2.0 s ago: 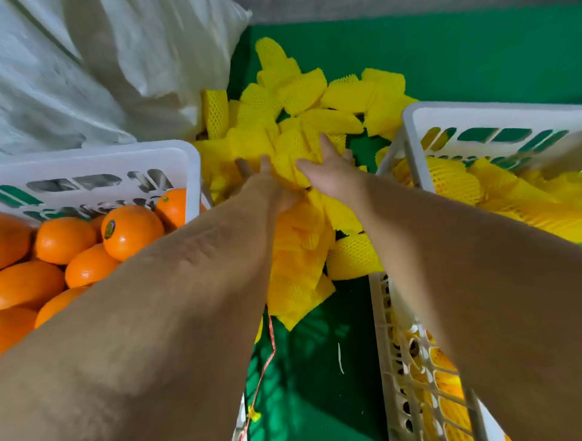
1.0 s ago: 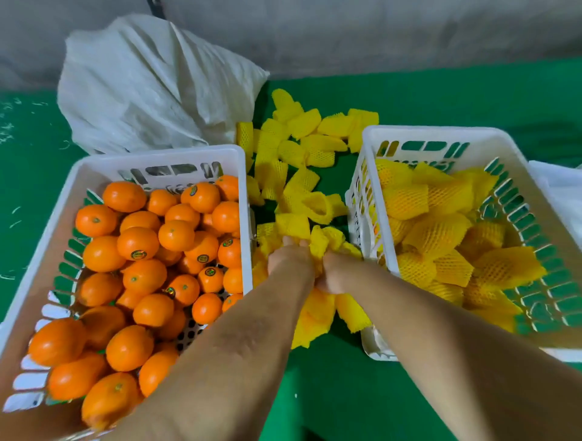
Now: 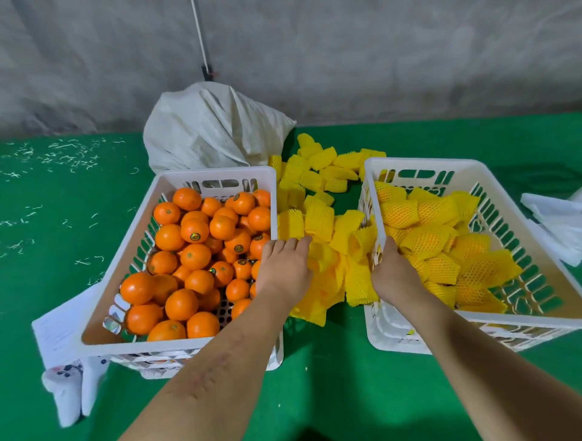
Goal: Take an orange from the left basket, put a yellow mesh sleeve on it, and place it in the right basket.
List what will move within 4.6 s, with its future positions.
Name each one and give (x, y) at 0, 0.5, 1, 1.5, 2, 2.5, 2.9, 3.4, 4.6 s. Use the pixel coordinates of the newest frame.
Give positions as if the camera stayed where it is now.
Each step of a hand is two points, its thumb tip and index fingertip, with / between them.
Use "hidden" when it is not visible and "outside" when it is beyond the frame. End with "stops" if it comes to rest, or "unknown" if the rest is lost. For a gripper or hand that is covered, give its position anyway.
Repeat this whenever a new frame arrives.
orange: (222, 227) (222, 227) (222, 227) (222, 227) (233, 230) (343, 279) (324, 259) stops
yellow mesh sleeve: hidden (328, 244) (318, 237) (340, 236) (340, 236) (338, 234) (339, 229) (331, 232) (321, 250)
white plastic basket: (459, 247) (447, 257) stops
left hand: (305, 262)/(308, 232) (321, 255)/(313, 241) (310, 246)/(307, 250) (275, 222)/(273, 213) (241, 231)/(231, 211) (349, 282)/(346, 262) (329, 256)/(327, 244) (331, 267)/(319, 235) (334, 269)/(308, 226)
right hand: (377, 264)/(389, 233) (350, 274)/(363, 256) (329, 241)/(328, 253) (352, 239)/(343, 235) (350, 236)/(342, 229) (343, 246)/(348, 245) (344, 243)/(346, 237) (338, 243)/(334, 236) (301, 270)/(327, 228)

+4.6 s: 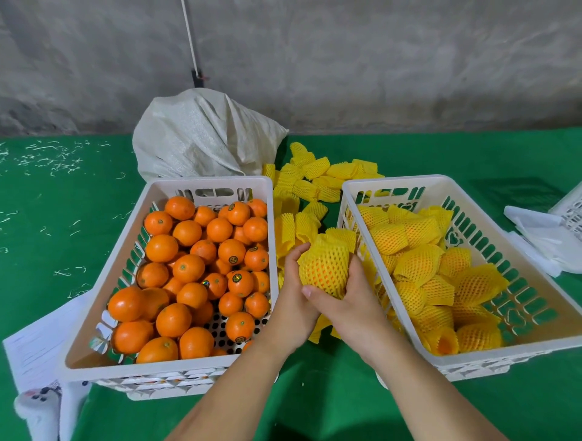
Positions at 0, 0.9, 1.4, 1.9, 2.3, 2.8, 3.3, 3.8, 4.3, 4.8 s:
orange: (240, 326) hidden hidden hidden (269, 270) (325, 305) (314, 286) (311, 282) (314, 294) (310, 287)
yellow mesh sleeve: hidden hidden hidden hidden (350, 275) (331, 267) (329, 261) (325, 261) (318, 274) (309, 273)
left hand: (337, 285)/(312, 241) (274, 297)/(273, 289) (247, 343)/(243, 301) (247, 320)/(236, 291) (284, 265)/(261, 240) (316, 303)/(325, 284) (319, 290)/(295, 260) (317, 293)/(295, 260) (320, 295)/(298, 259) (317, 294)/(290, 263)
right hand: (304, 286)/(329, 243) (343, 304)/(348, 289) (358, 293)/(354, 293) (351, 291)/(351, 283) (352, 269)/(363, 275) (320, 265)/(332, 267) (326, 263)/(329, 264) (323, 276)/(314, 266) (328, 275)/(321, 254) (330, 282)/(320, 255)

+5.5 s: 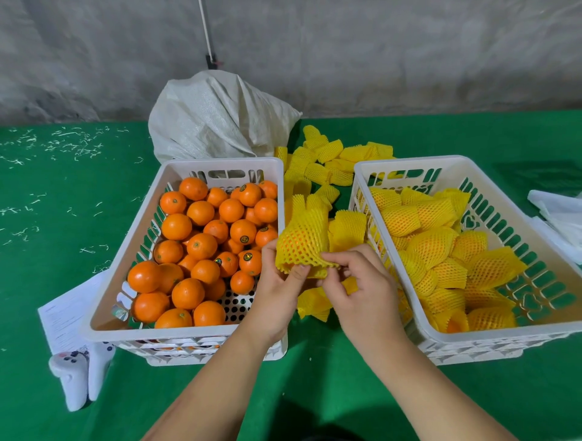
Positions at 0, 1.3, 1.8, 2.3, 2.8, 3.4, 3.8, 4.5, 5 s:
orange: (303, 249) (467, 236) stops
orange: (242, 282) (242, 282) (242, 282) (269, 269) (308, 250) (341, 292) (317, 267) (320, 258) (309, 241)
yellow mesh sleeve: (304, 241) (472, 235) stops
yellow mesh sleeve: hidden (321, 273) (321, 273) (304, 254) (345, 231) (332, 242) (333, 248) (315, 239) (310, 238)
left hand: (312, 255)/(296, 238) (280, 260)/(283, 244) (280, 293)/(279, 268) (253, 284)/(254, 253) (316, 256)/(307, 232) (347, 297)/(347, 265) (329, 274)/(308, 237) (322, 268)/(306, 241) (315, 260)/(299, 241)
right hand: (331, 268)/(323, 253) (363, 267)/(359, 244) (309, 282)/(304, 261) (311, 262)/(321, 249) (340, 253)/(363, 229) (351, 253)/(349, 237) (355, 278)/(341, 263) (346, 250)/(335, 227) (336, 267)/(330, 254)

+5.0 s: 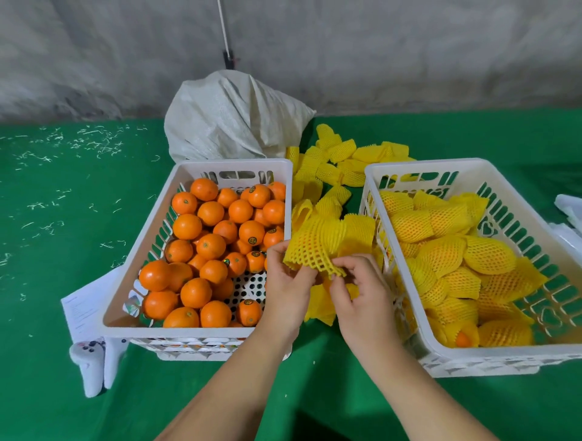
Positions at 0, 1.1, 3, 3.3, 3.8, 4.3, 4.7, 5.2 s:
orange: (312, 248) (331, 267) (468, 224) stops
orange: (249, 312) (249, 312) hidden (260, 278) (340, 269) (331, 260) (332, 253) (330, 249)
yellow mesh sleeve: (315, 244) (329, 264) (467, 222) stops
yellow mesh sleeve: hidden hidden (333, 269) (335, 239) (345, 239) (344, 234) (335, 234) (330, 242)
left hand: (317, 267)/(302, 246) (346, 283)/(315, 238) (260, 299)/(252, 294) (262, 280)/(246, 264) (355, 270)/(351, 257) (353, 262)/(328, 243) (343, 265)/(315, 223) (343, 264)/(326, 230)
right hand: (338, 275)/(332, 261) (317, 288)/(343, 233) (345, 262)/(331, 249) (347, 257)/(344, 234) (351, 255)/(365, 239) (351, 248)/(349, 243) (360, 247)/(351, 234) (354, 260)/(349, 236)

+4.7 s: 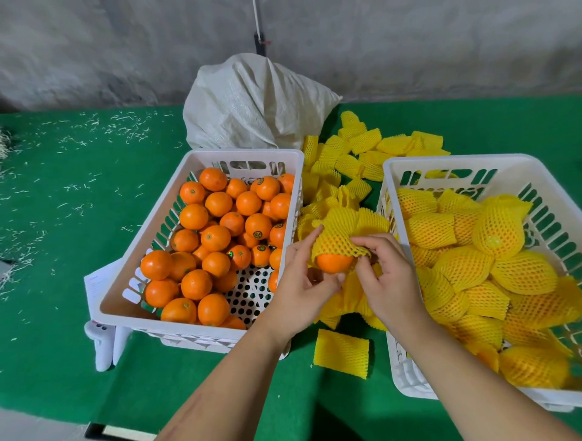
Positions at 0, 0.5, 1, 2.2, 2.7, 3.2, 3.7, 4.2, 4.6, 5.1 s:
orange: (335, 256) (332, 252) (329, 258) (444, 190) stops
orange: (275, 282) (275, 282) (275, 282) hidden hidden (272, 268) (340, 259) (335, 254) (340, 249) (322, 244)
yellow mesh sleeve: (338, 235) (333, 245) (329, 253) (444, 190) stops
yellow mesh sleeve: hidden hidden hidden (330, 261) (325, 260) (323, 245) (338, 229) (339, 229) (338, 226) (322, 235)
left hand: (341, 273)/(314, 223) (342, 271)/(326, 232) (342, 269)/(321, 232) (289, 267)/(287, 258) (285, 266)/(275, 262) (271, 269)/(263, 260) (340, 259)/(344, 241) (348, 264)/(324, 222) (347, 267)/(329, 226) (331, 261)/(302, 218)
right hand: (362, 254)/(353, 239) (353, 268)/(349, 241) (316, 281)/(332, 237) (332, 273)/(328, 252) (329, 264)/(324, 238) (332, 259)/(324, 234) (337, 239)/(349, 224) (357, 240)/(354, 233) (361, 241)/(355, 230) (337, 264)/(345, 228)

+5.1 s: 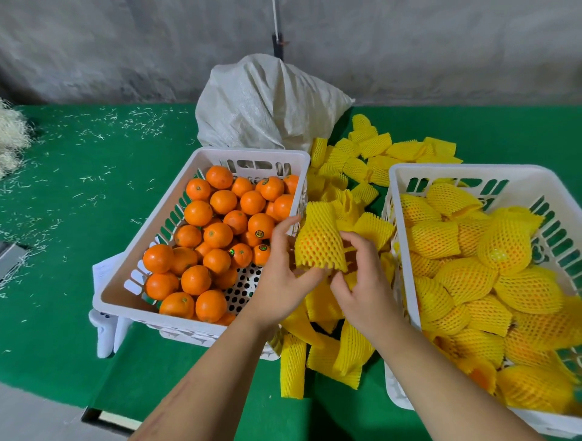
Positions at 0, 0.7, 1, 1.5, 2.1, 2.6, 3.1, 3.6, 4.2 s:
orange: (319, 247) (331, 258) (344, 249) (469, 230) stops
orange: (261, 226) (261, 226) (261, 226) (261, 226) (261, 226) (261, 226) (261, 230) (312, 221) (325, 250)
yellow mesh sleeve: (319, 238) (332, 251) (343, 244) (469, 230) stops
yellow mesh sleeve: hidden hidden hidden hidden (343, 235) (335, 231) (324, 224) (346, 209) (347, 229)
left hand: (326, 265)/(300, 221) (330, 263)/(322, 228) (321, 264)/(327, 236) (334, 266)/(338, 246) (305, 244)/(310, 229) (276, 248)/(268, 206) (258, 243)/(258, 218) (325, 234)/(317, 204) (347, 258)/(317, 213)
right hand: (332, 268)/(342, 233) (308, 276)/(325, 237) (327, 264)/(344, 228) (415, 233)/(427, 220) (342, 269)/(341, 263) (342, 243)/(337, 237) (340, 244)/(335, 237) (352, 239)/(358, 234) (353, 250)/(351, 240)

